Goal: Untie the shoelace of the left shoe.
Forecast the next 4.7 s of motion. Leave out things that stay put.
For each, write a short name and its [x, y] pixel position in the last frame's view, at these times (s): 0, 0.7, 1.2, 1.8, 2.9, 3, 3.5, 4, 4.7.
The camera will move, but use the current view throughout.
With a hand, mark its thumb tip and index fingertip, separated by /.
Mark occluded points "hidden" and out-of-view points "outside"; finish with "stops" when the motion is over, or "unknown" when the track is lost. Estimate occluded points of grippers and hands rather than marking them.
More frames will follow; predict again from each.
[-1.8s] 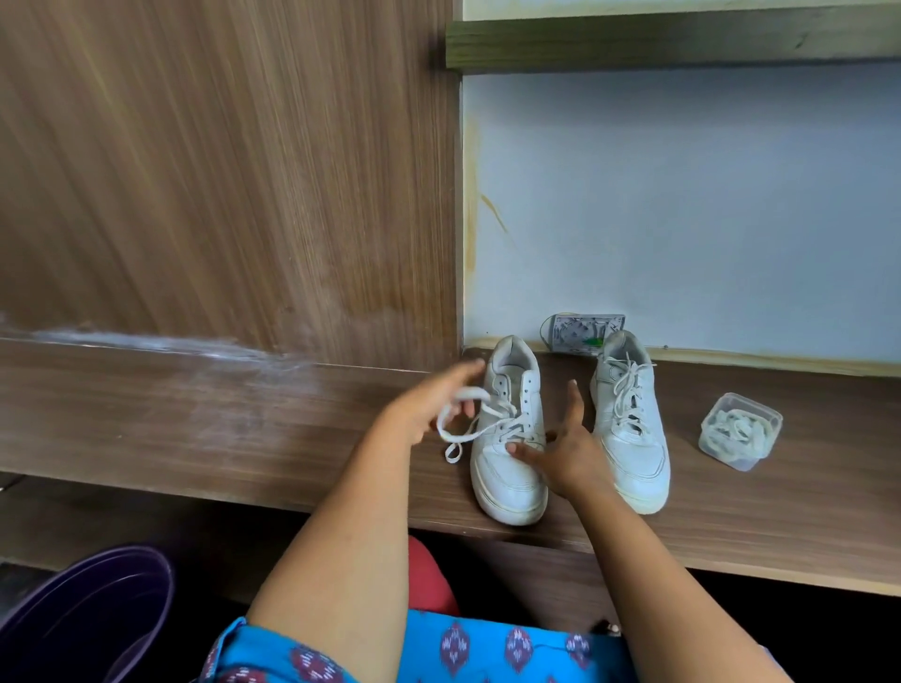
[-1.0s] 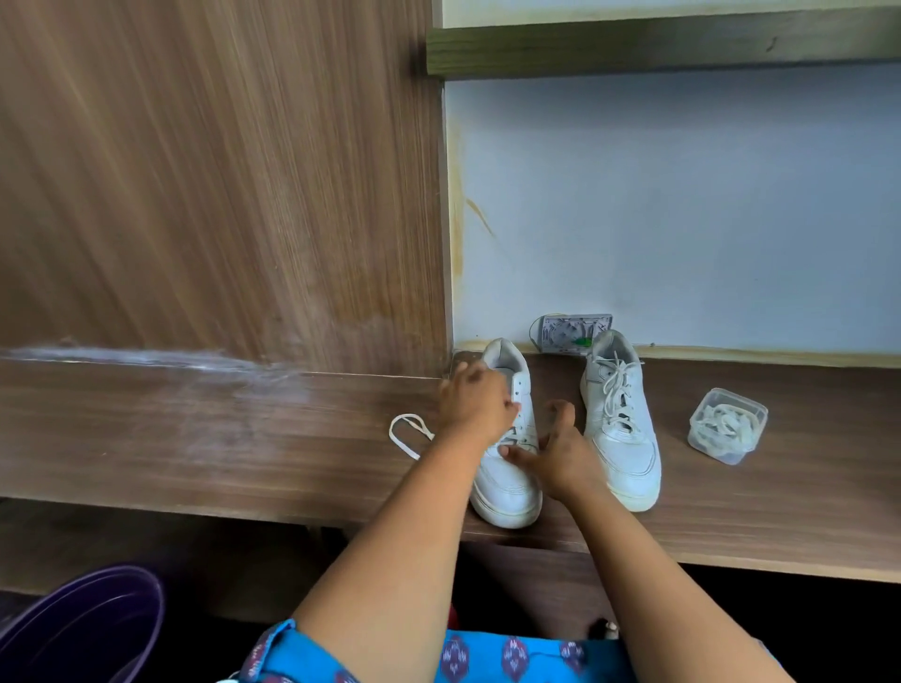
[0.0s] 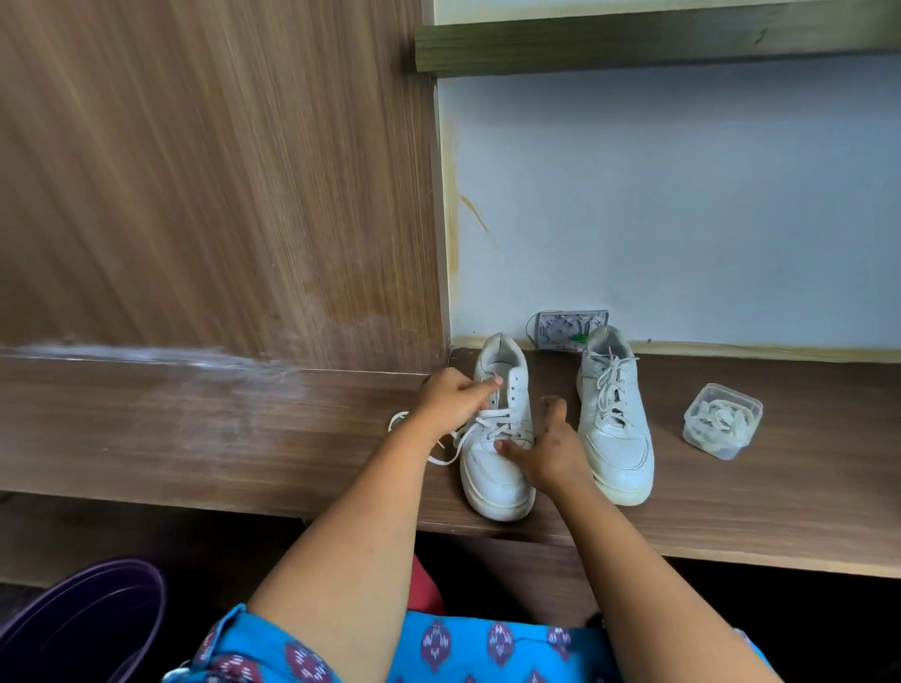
white shoelace: [476, 425] [425, 437] [452, 413] [487, 446] [511, 456] [483, 476] [479, 475] [469, 473] [529, 426]
left hand: [500, 376]/[483, 412] [515, 410]/[500, 416] [445, 362]/[441, 369] [466, 446]/[463, 450] [499, 413]/[475, 429] [510, 404]/[484, 405] [474, 407]/[473, 410] [477, 406]/[475, 409] [481, 412]/[477, 411]
right hand: [498, 442]/[544, 404] [496, 444]/[544, 405] [495, 444]/[535, 407] [517, 409]/[533, 427] [582, 438]/[571, 438] [541, 418]/[524, 421] [510, 414]/[501, 428] [494, 422]/[497, 423] [599, 362]/[583, 366]

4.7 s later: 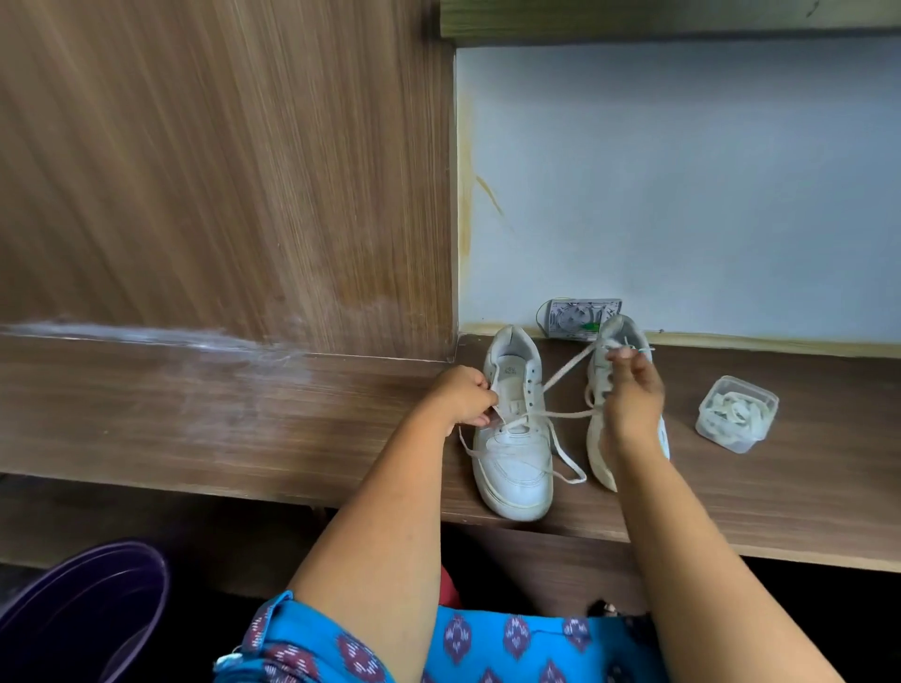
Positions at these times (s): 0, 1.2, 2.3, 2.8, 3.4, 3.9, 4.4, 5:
white shoelace: [546, 415] [536, 430] [478, 417] [457, 402] [482, 429] [502, 414] [581, 471] [508, 439]
left hand: [495, 401]/[492, 400] [532, 417]/[530, 416] [497, 359]/[489, 368] [442, 324]/[449, 326] [514, 371]/[518, 373] [507, 379]/[476, 404] [521, 406]/[484, 410] [484, 402]/[487, 417]
right hand: [621, 351]/[605, 355] [564, 417]/[535, 392] [558, 413]/[533, 393] [556, 409]/[536, 404] [552, 413]/[532, 391] [551, 382]/[550, 389] [579, 399]/[575, 406] [534, 407]/[518, 418]

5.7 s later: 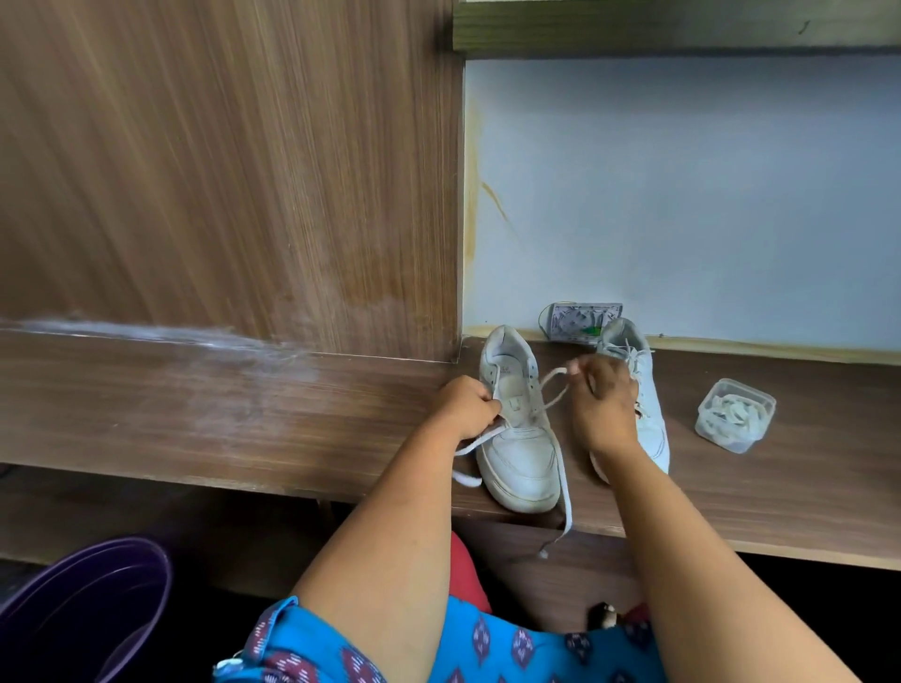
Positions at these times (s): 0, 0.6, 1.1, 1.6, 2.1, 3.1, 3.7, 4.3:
white sneaker: [517, 424] [514, 426] [515, 423] [519, 423] [516, 422] [514, 441] stops
white shoelace: [539, 423] [519, 435] [542, 421] [549, 417] [545, 438] [548, 442] [551, 457] [548, 438]
left hand: [498, 404]/[493, 421] [500, 403]/[490, 420] [498, 402]/[491, 419] [500, 401]/[493, 420] [500, 402]/[493, 419] [541, 400]/[532, 346] [541, 434]/[525, 402] [539, 415]/[533, 381]
right hand: [578, 361]/[569, 367] [528, 400]/[516, 389] [600, 356]/[597, 362] [582, 377]/[580, 373] [545, 399]/[543, 395] [517, 370]/[520, 374] [540, 401]/[527, 390] [556, 403]/[537, 389]

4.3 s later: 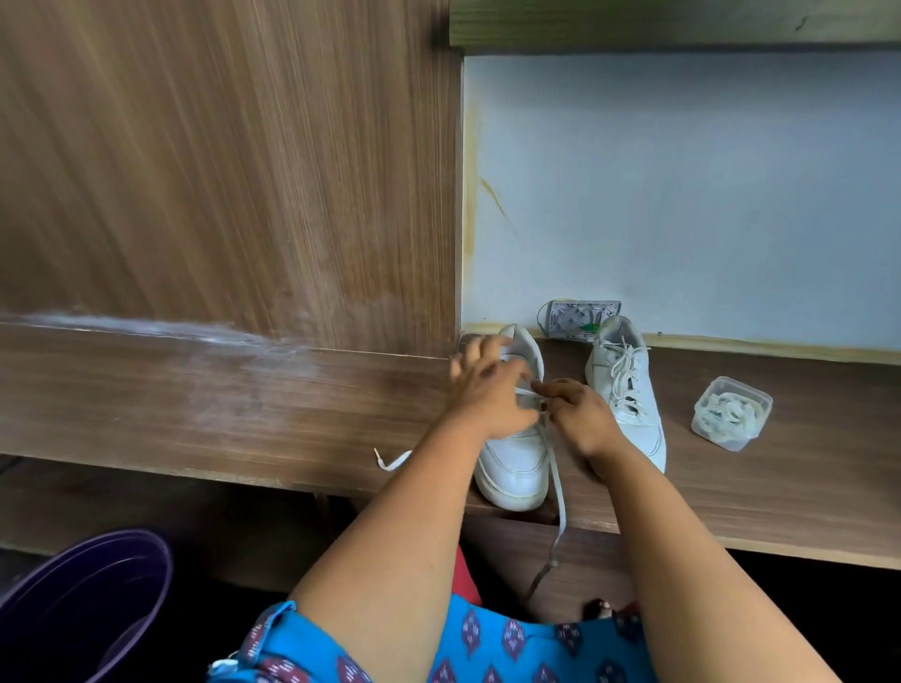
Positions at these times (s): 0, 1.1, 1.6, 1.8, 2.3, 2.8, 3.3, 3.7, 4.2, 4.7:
white sneaker: [512, 439] [514, 436] [513, 424] [512, 429] [513, 426] [513, 434] [504, 423] [496, 419] [504, 400] [504, 400]
white shoelace: [543, 434] [539, 435] [503, 399] [520, 424] [501, 395] [493, 451] [507, 410] [486, 396] [447, 372] [402, 448]
left hand: [535, 411]/[530, 377] [529, 423]/[527, 413] [436, 334]/[445, 332] [532, 376]/[515, 369] [475, 351]/[490, 354] [532, 426]/[529, 400] [491, 386]/[503, 391] [462, 351]/[471, 353] [431, 295]/[436, 301] [398, 451]/[384, 395]
right hand: [552, 399]/[534, 384] [551, 410]/[533, 390] [546, 412]/[533, 389] [555, 411]/[532, 390] [550, 413]/[535, 391] [555, 415]/[530, 394] [540, 411]/[527, 391] [535, 409]/[525, 391] [421, 424]/[420, 406] [428, 439]/[408, 392]

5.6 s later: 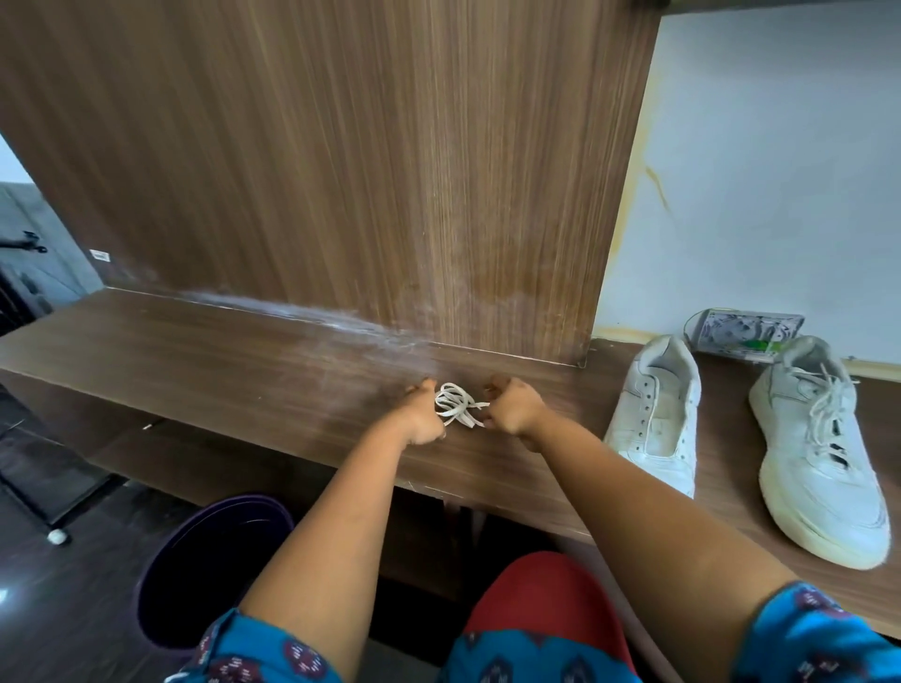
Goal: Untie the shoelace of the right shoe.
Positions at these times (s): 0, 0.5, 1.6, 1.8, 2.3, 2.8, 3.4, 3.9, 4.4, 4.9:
white sneaker: [655, 420] [656, 449] [751, 431] stops
white sneaker: [821, 451] [802, 446] [792, 476] [791, 473] [799, 491] [800, 490] [816, 491] [817, 495] [813, 490] [819, 494]
white shoelace: [825, 413] [825, 413] [830, 451] [880, 422] [818, 441] [804, 419] [828, 420] [831, 471] [766, 459] [809, 454]
left hand: [445, 434]/[432, 383] [750, 416]/[709, 363] [826, 430]/[831, 434] [805, 352]/[832, 356] [821, 431]/[808, 415] [807, 410]/[789, 398] [745, 314]/[758, 336] [820, 404]/[769, 406] [757, 415]/[758, 429] [765, 414]/[772, 433]
right hand: [489, 412]/[489, 395] [784, 423]/[830, 409] [761, 498]/[839, 456] [760, 493]/[835, 455] [778, 484]/[830, 467] [825, 420]/[816, 415] outside [889, 429]/[862, 428] [808, 429]/[786, 429] [846, 415]/[860, 424]

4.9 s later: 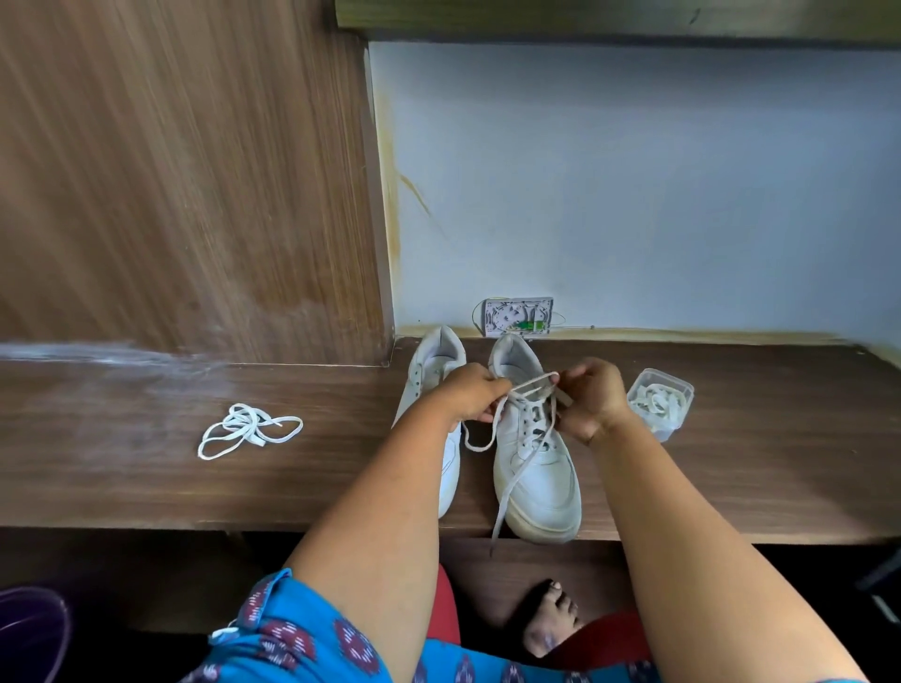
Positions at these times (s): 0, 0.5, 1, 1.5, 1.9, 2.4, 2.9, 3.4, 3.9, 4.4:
white sneaker: [532, 439] [536, 442] [543, 441] [542, 441] [547, 441] [519, 441] [511, 443] stops
white shoelace: [527, 408] [538, 393] [531, 396] [552, 390] [531, 444] [516, 414] [515, 411] [506, 386] [493, 393] [500, 421]
left hand: [505, 381]/[509, 396] [514, 375]/[511, 399] [513, 373]/[508, 400] [513, 374]/[508, 401] [533, 372]/[528, 375] [519, 344]/[525, 368] [529, 344]/[510, 368] [463, 301]/[488, 320] [450, 301]/[454, 300] [504, 367]/[503, 373]
right hand: [544, 372]/[556, 377] [584, 345]/[575, 341] [567, 352]/[550, 361] [616, 347]/[634, 344] [554, 358]/[547, 369] [561, 377]/[539, 384] [554, 382]/[531, 382] [559, 383]/[532, 381] [558, 383]/[531, 379] [519, 396]/[517, 387]

